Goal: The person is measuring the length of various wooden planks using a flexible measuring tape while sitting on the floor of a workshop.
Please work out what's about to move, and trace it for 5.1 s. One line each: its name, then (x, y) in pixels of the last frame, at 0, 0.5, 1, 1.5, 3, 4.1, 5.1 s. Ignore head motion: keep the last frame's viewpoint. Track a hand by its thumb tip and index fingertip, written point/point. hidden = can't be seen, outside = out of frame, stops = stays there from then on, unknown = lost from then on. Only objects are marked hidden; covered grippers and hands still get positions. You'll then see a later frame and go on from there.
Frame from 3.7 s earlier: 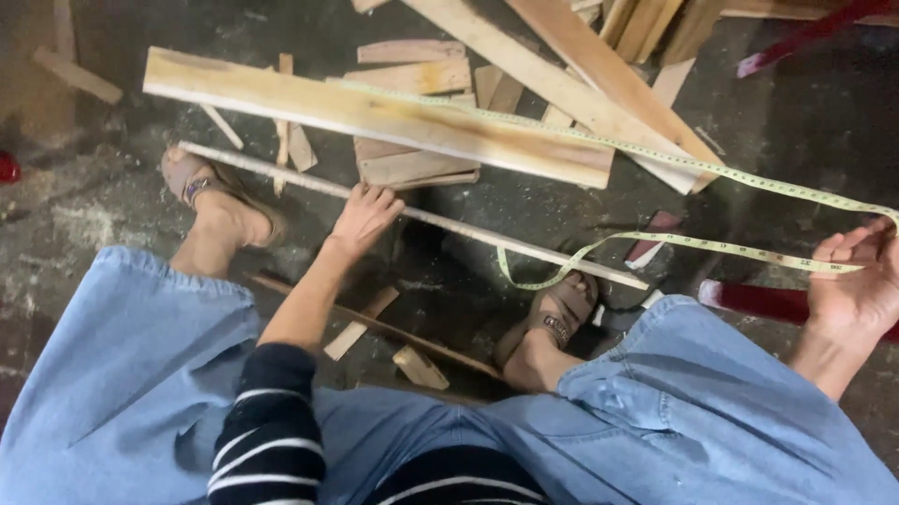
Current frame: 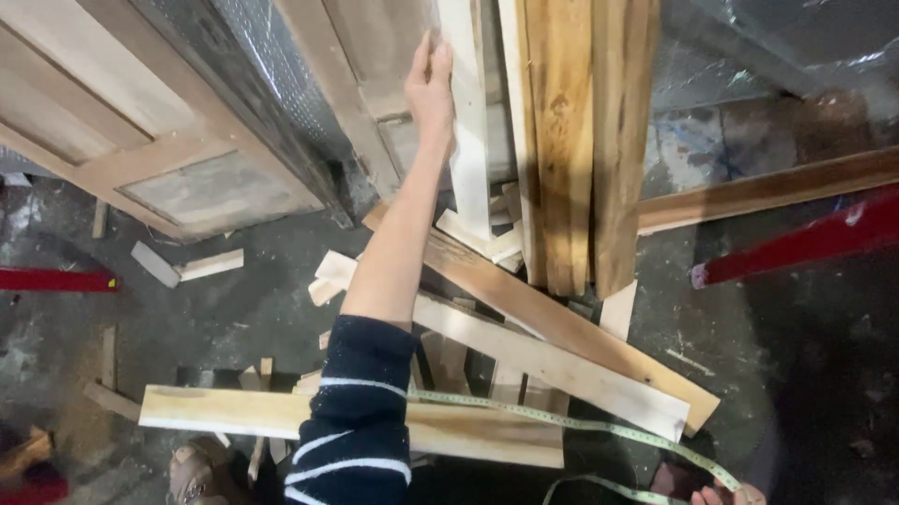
yellow-green flexible measuring tape: (688, 456) (699, 452) outside (579, 482) (518, 475) stops
long white wooden plank: (465, 98) (449, 216) stops
pale plank with dark bark edge: (506, 346) (506, 346) (506, 346) (506, 346) (462, 339) (310, 421) (385, 389)
orange-brown wooden plank: (541, 316) (541, 316) (541, 316) (541, 316) (470, 297) (303, 387) (384, 364)
left hand: (447, 53)/(428, 32) (418, 233)/(429, 227) (509, 498)/(506, 494) (483, 449)/(484, 405) (415, 347)/(437, 339) (265, 416)/(286, 398) (322, 429)/(336, 400)
right hand: (751, 495)/(734, 484) outside outside outside (639, 457)/(668, 403) (582, 416)/(606, 373) (650, 411)/(655, 396)

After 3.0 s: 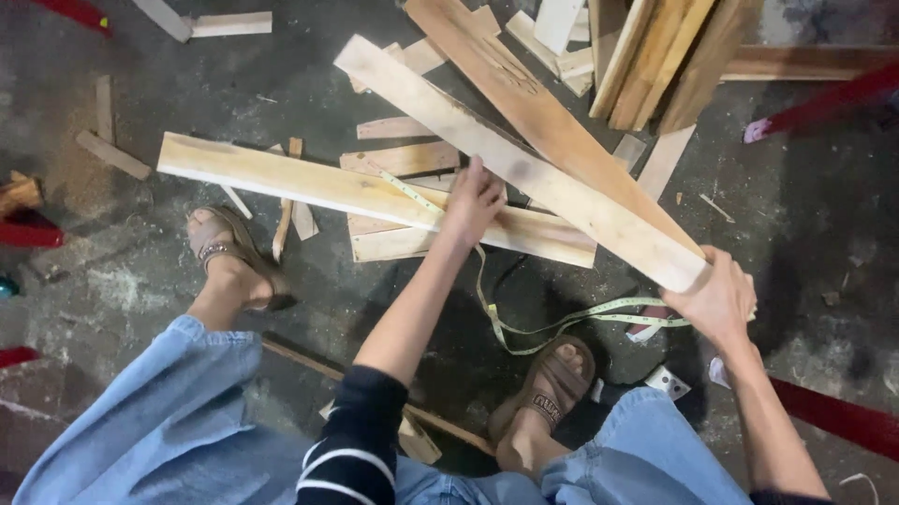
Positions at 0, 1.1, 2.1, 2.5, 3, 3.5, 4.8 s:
pale plank with dark bark edge: (520, 166) (346, 223) (422, 210) (354, 241) (344, 245) (442, 253) (304, 197)
orange-brown wooden plank: (541, 119) (335, 187) (409, 191) (343, 221) (341, 226) (418, 238) (292, 218)
left hand: (473, 163)/(486, 167) (309, 206)/(328, 195) (375, 225)/(381, 205) (279, 233)/(287, 227) (268, 240)/(284, 230) (349, 237)/(361, 230) (276, 191)/(271, 190)
right hand: (665, 296)/(706, 254) (658, 237)/(693, 200) (694, 256)/(698, 246) (663, 236)/(646, 203) (609, 250)/(648, 213) (686, 282)/(702, 267) (532, 259)/(539, 239)

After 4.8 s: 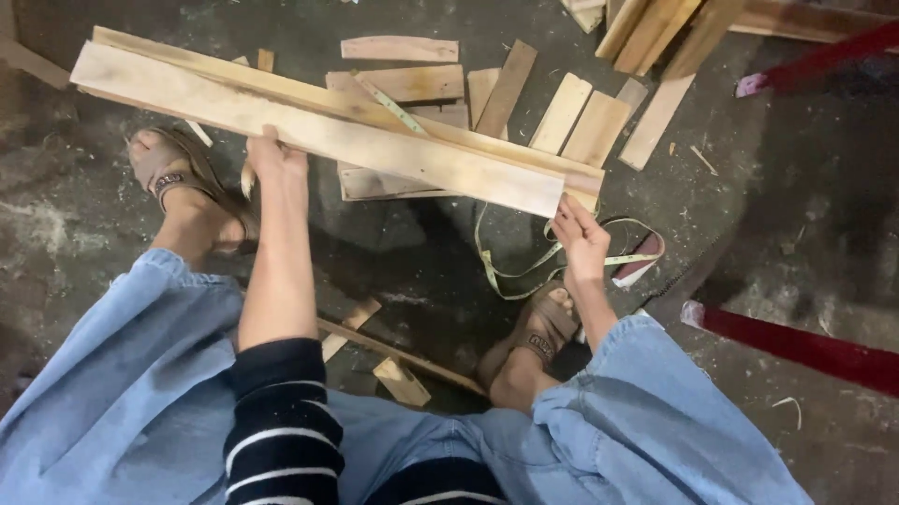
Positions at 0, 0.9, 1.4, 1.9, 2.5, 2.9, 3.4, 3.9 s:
yellow-green flexible measuring tape: (541, 261) (541, 261) (541, 261) (541, 261) (536, 237) (649, 217) (617, 219) (617, 219)
pale plank with dark bark edge: (320, 132) (372, 158) (369, 158) (366, 176) (370, 174) (364, 174) (358, 171) (352, 170)
orange-brown wooden plank: (316, 154) (378, 179) (374, 187) (371, 195) hidden hidden hidden hidden
long yellowish wooden plank: (351, 108) (351, 108) (351, 108) (351, 108) (351, 108) (351, 108) (351, 108) (368, 131)
left hand: (264, 124)/(255, 123) (313, 168)/(297, 170) (244, 171)/(228, 190) (113, 166)/(116, 163) (124, 175)/(116, 162) (122, 180)/(116, 166) (127, 174)/(121, 172) (123, 171)/(118, 167)
right hand: (566, 218)/(574, 198) (580, 210)/(583, 199) (563, 207)/(565, 194) (554, 218)/(556, 200) (554, 205)/(543, 197) (767, 185)/(768, 184) (622, 206)/(674, 162) (579, 180)/(584, 116)

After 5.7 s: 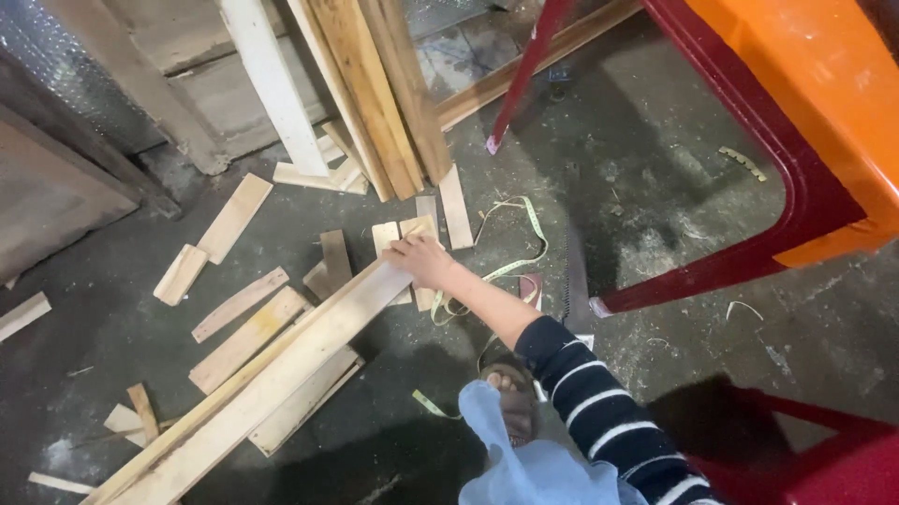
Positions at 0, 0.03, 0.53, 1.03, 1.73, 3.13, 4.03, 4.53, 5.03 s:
pale plank with dark bark edge: (267, 386) (267, 385) (272, 381) (232, 431) (247, 418) (250, 418) (214, 460) (219, 455) (218, 441)
long yellowish wooden plank: (260, 365) (260, 363) (265, 360) (230, 401) (249, 388) (254, 388) (225, 424) (230, 423) (226, 410)
right hand: (420, 284)/(387, 253) (421, 284)/(387, 252) (422, 282)/(392, 251) (417, 290)/(383, 260) (423, 267)/(409, 243) (430, 299)/(409, 272) (412, 286)/(412, 279) (411, 288)/(409, 272) (410, 277)/(409, 272)

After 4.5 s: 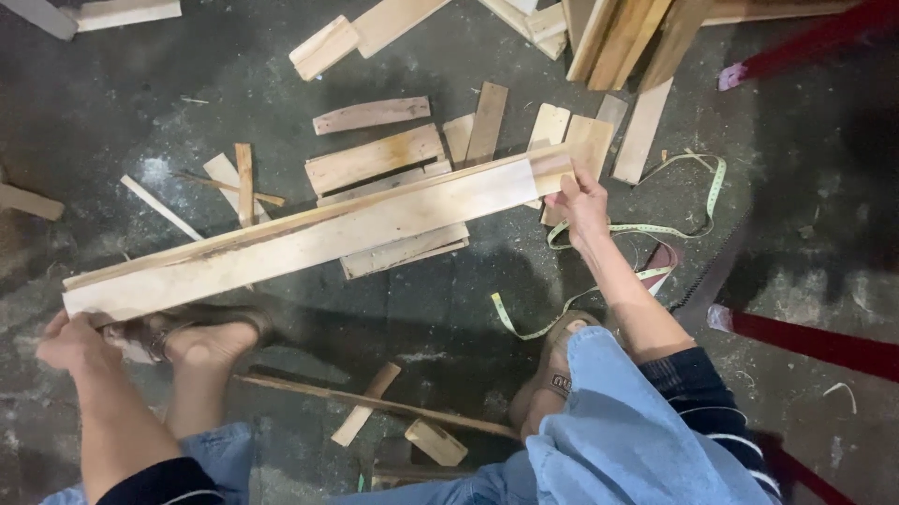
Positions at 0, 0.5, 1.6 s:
left hand: (82, 317)/(70, 306) (136, 258)/(113, 253) (434, 230)/(419, 191)
right hand: (563, 180)/(568, 160) (568, 166)/(565, 158) (726, 172)/(709, 145)

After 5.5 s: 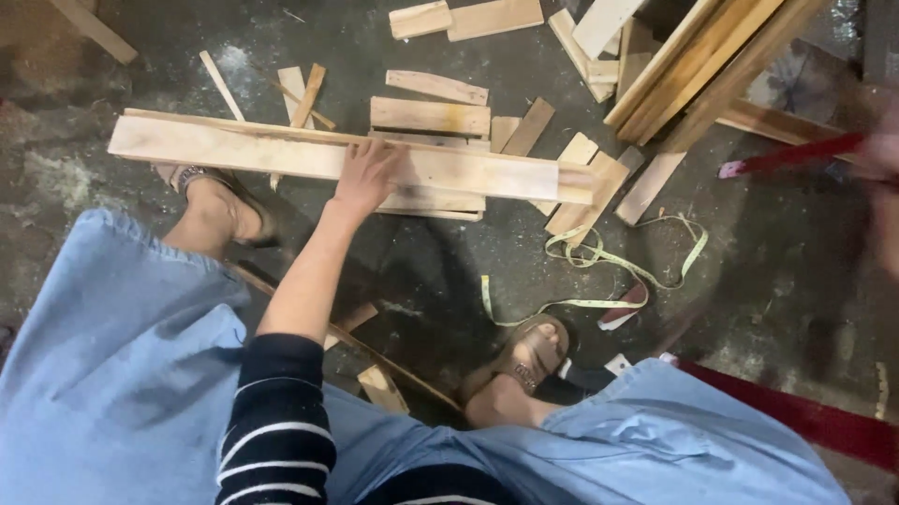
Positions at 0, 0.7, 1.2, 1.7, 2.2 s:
pale plank with dark bark edge: (334, 159) (318, 168) (373, 90) (382, 101) (408, 210)
long yellowish wooden plank: (351, 139) (590, 182) stops
dark red sanding block: hidden (451, 207) (577, 126) (662, 77) (684, 73)
left hand: (393, 182)/(402, 147) (400, 199)/(398, 160) (70, 56)/(144, 28) (83, 35)/(109, 17) (258, 344)/(300, 293)
right hand: (850, 153)/(874, 114) (465, 216)/(459, 201) (586, 144)/(580, 140) (665, 100)/(668, 91) (667, 106)/(680, 88)

